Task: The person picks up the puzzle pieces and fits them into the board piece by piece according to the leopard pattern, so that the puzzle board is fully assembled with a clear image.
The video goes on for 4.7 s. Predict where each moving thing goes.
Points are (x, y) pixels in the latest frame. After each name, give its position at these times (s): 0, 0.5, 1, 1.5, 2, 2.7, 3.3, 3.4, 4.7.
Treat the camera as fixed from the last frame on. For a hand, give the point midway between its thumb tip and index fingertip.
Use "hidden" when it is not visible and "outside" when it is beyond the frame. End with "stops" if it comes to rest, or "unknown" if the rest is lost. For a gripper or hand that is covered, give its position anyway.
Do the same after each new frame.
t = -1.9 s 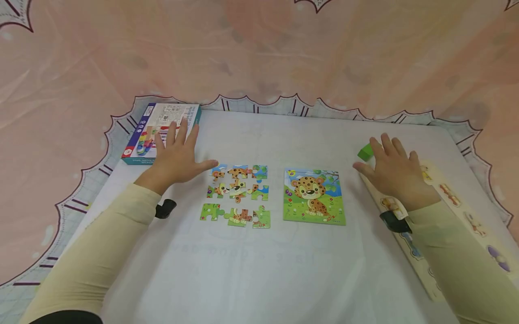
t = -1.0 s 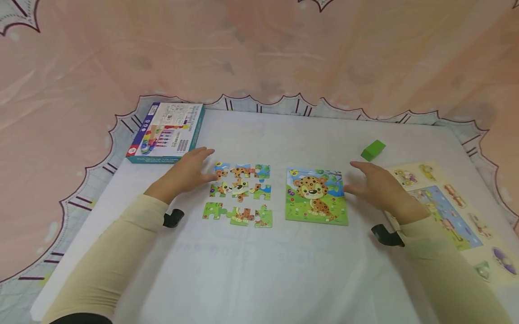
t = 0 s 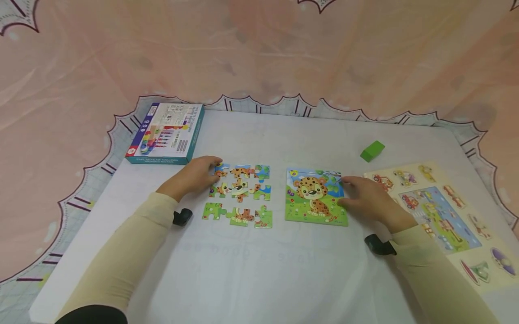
blue corner puzzle piece with yellow spot: (222, 171) (222, 170) (222, 170) (221, 170) (223, 165) (248, 170) (265, 175) (268, 176) (296, 177)
left hand: (216, 170) (213, 169) (214, 168) (214, 169) (216, 163) (244, 170) (260, 175) (263, 175) (290, 177)

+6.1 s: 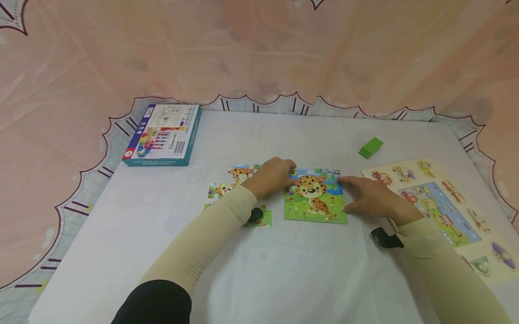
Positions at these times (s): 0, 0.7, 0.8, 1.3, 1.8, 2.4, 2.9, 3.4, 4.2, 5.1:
left hand: (291, 176) (290, 174) (290, 175) (283, 174) (282, 172) (270, 171) (286, 175) (288, 176) (275, 169) (249, 171)

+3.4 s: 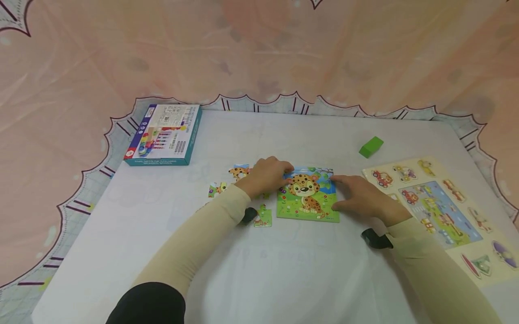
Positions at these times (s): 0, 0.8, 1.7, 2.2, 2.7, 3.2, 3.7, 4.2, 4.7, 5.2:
puzzle piece with leopard forehead: (239, 172) (239, 172) (239, 172) (239, 172) (241, 171) (241, 171) (242, 170) (242, 169) (249, 167) (272, 171)
left hand: (287, 176) (274, 168) (249, 170) (235, 170) (232, 169) (232, 170) (233, 170) (232, 168) (240, 164) (262, 169)

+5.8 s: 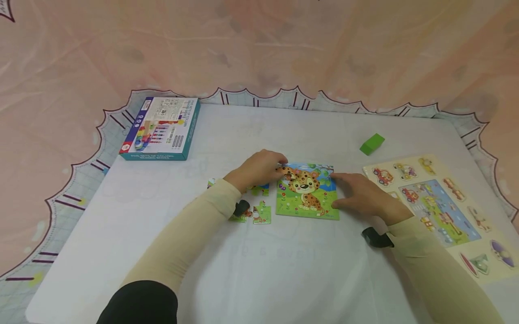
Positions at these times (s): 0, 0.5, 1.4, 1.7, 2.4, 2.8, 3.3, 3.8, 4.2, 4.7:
puzzle piece with leopard forehead: (290, 172) (299, 172) (307, 173) stops
left hand: (281, 168) (289, 170) (295, 170) (298, 171) (299, 171) (298, 172) stops

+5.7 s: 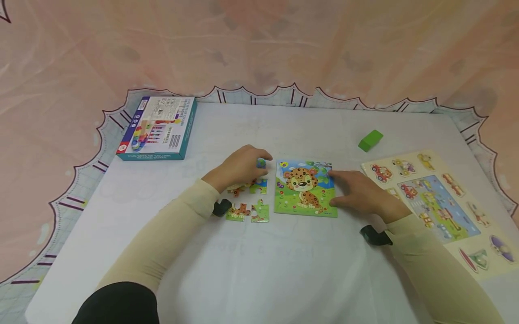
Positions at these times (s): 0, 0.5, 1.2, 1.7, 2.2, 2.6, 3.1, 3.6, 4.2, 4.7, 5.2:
blue corner puzzle piece with green leaves: (261, 164) (261, 164) (259, 165) (259, 164) (267, 162) (283, 163) (300, 169) (312, 170) (320, 171) (324, 171) (324, 171)
left hand: (265, 166) (251, 163) (250, 163) (250, 162) (258, 160) (273, 161) (290, 166) (301, 168) (306, 168) (312, 170) (312, 169)

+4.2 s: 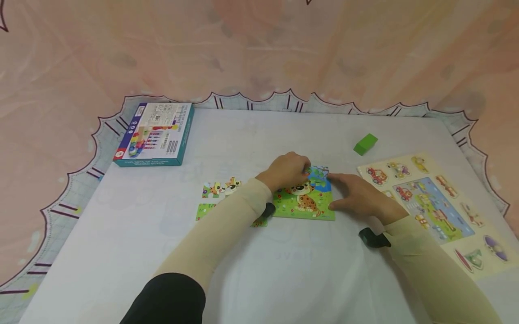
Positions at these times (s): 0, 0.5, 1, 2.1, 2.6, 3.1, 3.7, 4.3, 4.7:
left hand: (303, 172) (309, 173) (309, 173) (309, 174) (298, 170) (267, 171) (240, 176) (212, 186) (202, 189)

